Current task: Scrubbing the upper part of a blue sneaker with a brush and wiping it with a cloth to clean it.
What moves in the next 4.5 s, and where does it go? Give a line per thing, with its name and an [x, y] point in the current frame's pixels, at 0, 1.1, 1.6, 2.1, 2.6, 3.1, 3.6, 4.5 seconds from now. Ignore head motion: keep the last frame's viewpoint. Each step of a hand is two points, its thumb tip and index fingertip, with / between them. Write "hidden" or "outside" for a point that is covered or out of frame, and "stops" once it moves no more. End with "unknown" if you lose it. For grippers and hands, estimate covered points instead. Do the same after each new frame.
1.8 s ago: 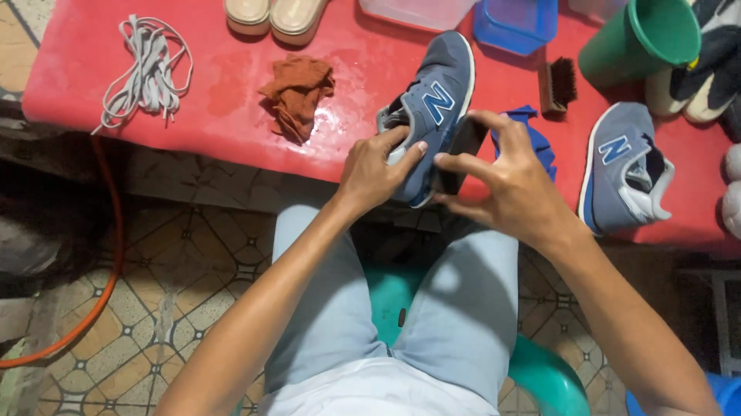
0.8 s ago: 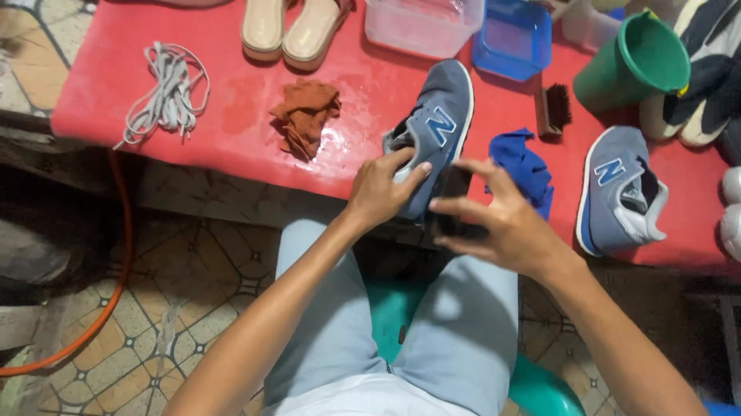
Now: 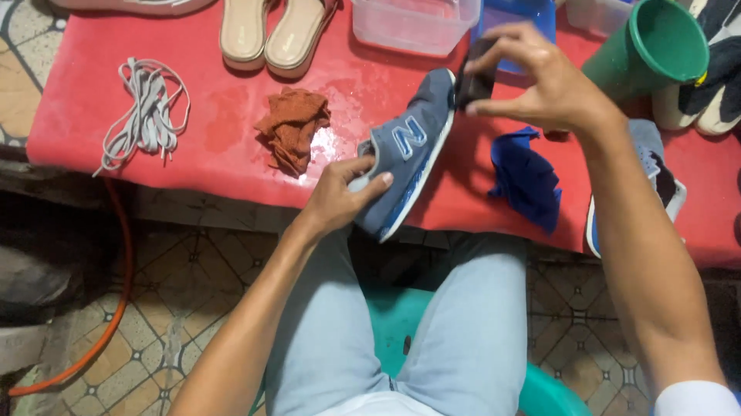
blue New Balance sneaker: [405, 150] [403, 149] [422, 146] stops
black scrub brush: [476, 75] [471, 73] [491, 96] [477, 120] [456, 160] [451, 164] [455, 172] [441, 197]
left hand: [390, 176]/[385, 183] [384, 174]/[392, 167] [409, 174]/[407, 179] [412, 173]/[415, 165] [413, 172]/[413, 172] [412, 173]/[405, 181] [411, 174]/[407, 179] [411, 172]/[400, 183]
right hand: [475, 114]/[472, 73] [476, 102]/[468, 61] [477, 140]/[483, 97] [469, 170]/[464, 131] [450, 207]/[439, 173] [437, 209]/[433, 170] [438, 216]/[436, 178] [428, 242]/[423, 211]

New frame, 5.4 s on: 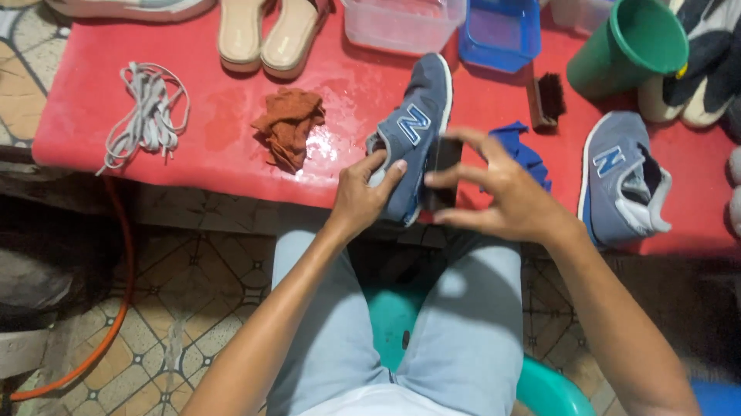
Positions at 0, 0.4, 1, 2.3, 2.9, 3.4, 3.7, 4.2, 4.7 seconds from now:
black scrub brush: [442, 173] [430, 195] [438, 181] [456, 145] [451, 153] [464, 132] [458, 148] [446, 162] [456, 141]
left hand: [403, 163]/[394, 176] [402, 163]/[392, 176] [402, 163]/[391, 176] [412, 171]/[406, 178] [404, 170]/[398, 180] [405, 170]/[407, 164] [402, 171]/[403, 169] stops
right hand: [440, 220]/[430, 184] [417, 237]/[412, 206] [423, 218]/[424, 184] [440, 187]/[438, 147] [440, 203]/[431, 167] [439, 174]/[444, 138] [440, 190]/[439, 161] [437, 209]/[426, 176] [434, 186]/[436, 148]

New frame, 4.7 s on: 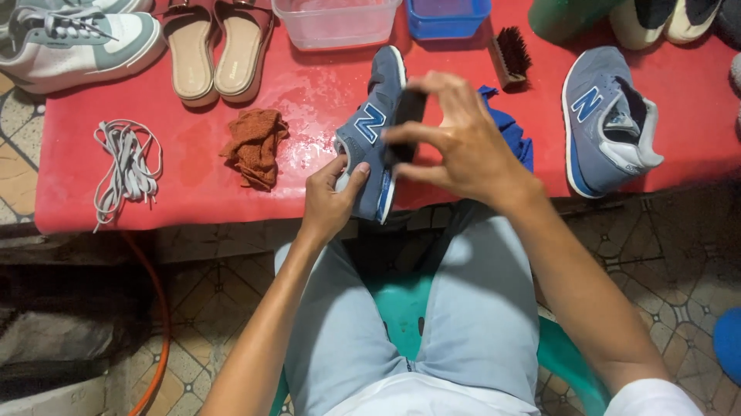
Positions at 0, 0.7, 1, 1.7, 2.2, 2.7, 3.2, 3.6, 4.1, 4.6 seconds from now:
blue New Balance sneaker: [370, 133] [371, 135] [371, 134] [371, 134] [372, 134] [371, 119] stops
black scrub brush: [405, 125] [421, 101] [411, 130] [394, 169] [408, 126] [413, 128] [395, 180] [402, 161] [399, 162] [399, 148]
left hand: [364, 166]/[367, 168] [366, 165]/[367, 171] [365, 166]/[366, 172] [365, 166]/[365, 173] [371, 196]/[353, 191] [375, 177]/[358, 177] [383, 204]/[359, 170] stops
right hand: [396, 173]/[386, 136] [406, 145]/[401, 112] [403, 180]/[390, 149] [397, 219]/[375, 187] [394, 174]/[389, 139] [402, 175]/[394, 144] [408, 228]/[386, 203] [406, 213]/[388, 183] [406, 211]/[385, 182] [395, 198]/[378, 162]

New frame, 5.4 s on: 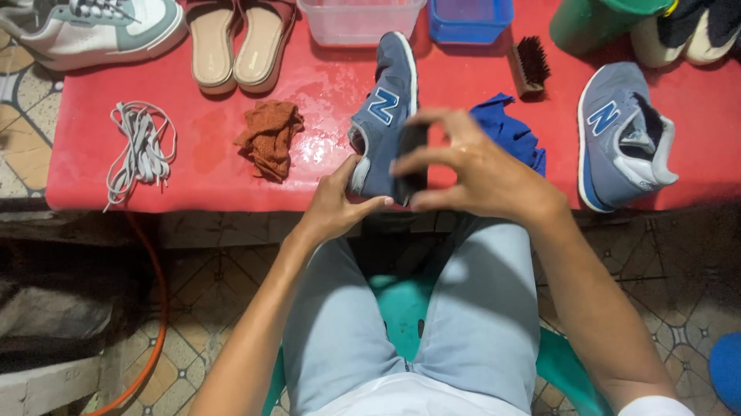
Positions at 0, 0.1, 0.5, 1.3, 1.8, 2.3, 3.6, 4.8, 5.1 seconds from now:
black scrub brush: [412, 161] [420, 140] [424, 131] [418, 154] [422, 141] [424, 145] [425, 59] [423, 118] [416, 153]
left hand: [393, 199]/[376, 166] [393, 200]/[377, 165] [393, 201]/[377, 165] [395, 201]/[377, 163] [395, 201]/[378, 162] [393, 201]/[377, 164] [384, 185]/[366, 178] stops
right hand: [415, 209]/[395, 177] [409, 191]/[400, 158] [412, 177]/[399, 141] [418, 204]/[399, 167] [411, 187]/[403, 153] [425, 193]/[409, 158] [424, 105]/[411, 68] [427, 167]/[418, 115] [421, 200]/[407, 154]

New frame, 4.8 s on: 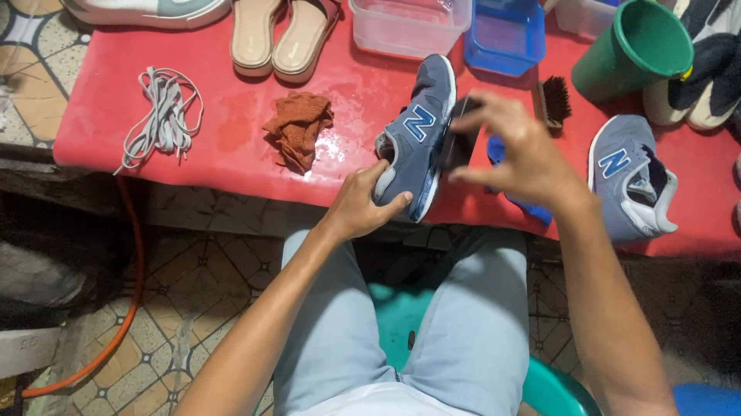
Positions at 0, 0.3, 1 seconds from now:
black scrub brush: [461, 134] [451, 166] [454, 187]
right hand: [456, 181]/[457, 130] [448, 211]/[443, 165] [446, 228]/[442, 184]

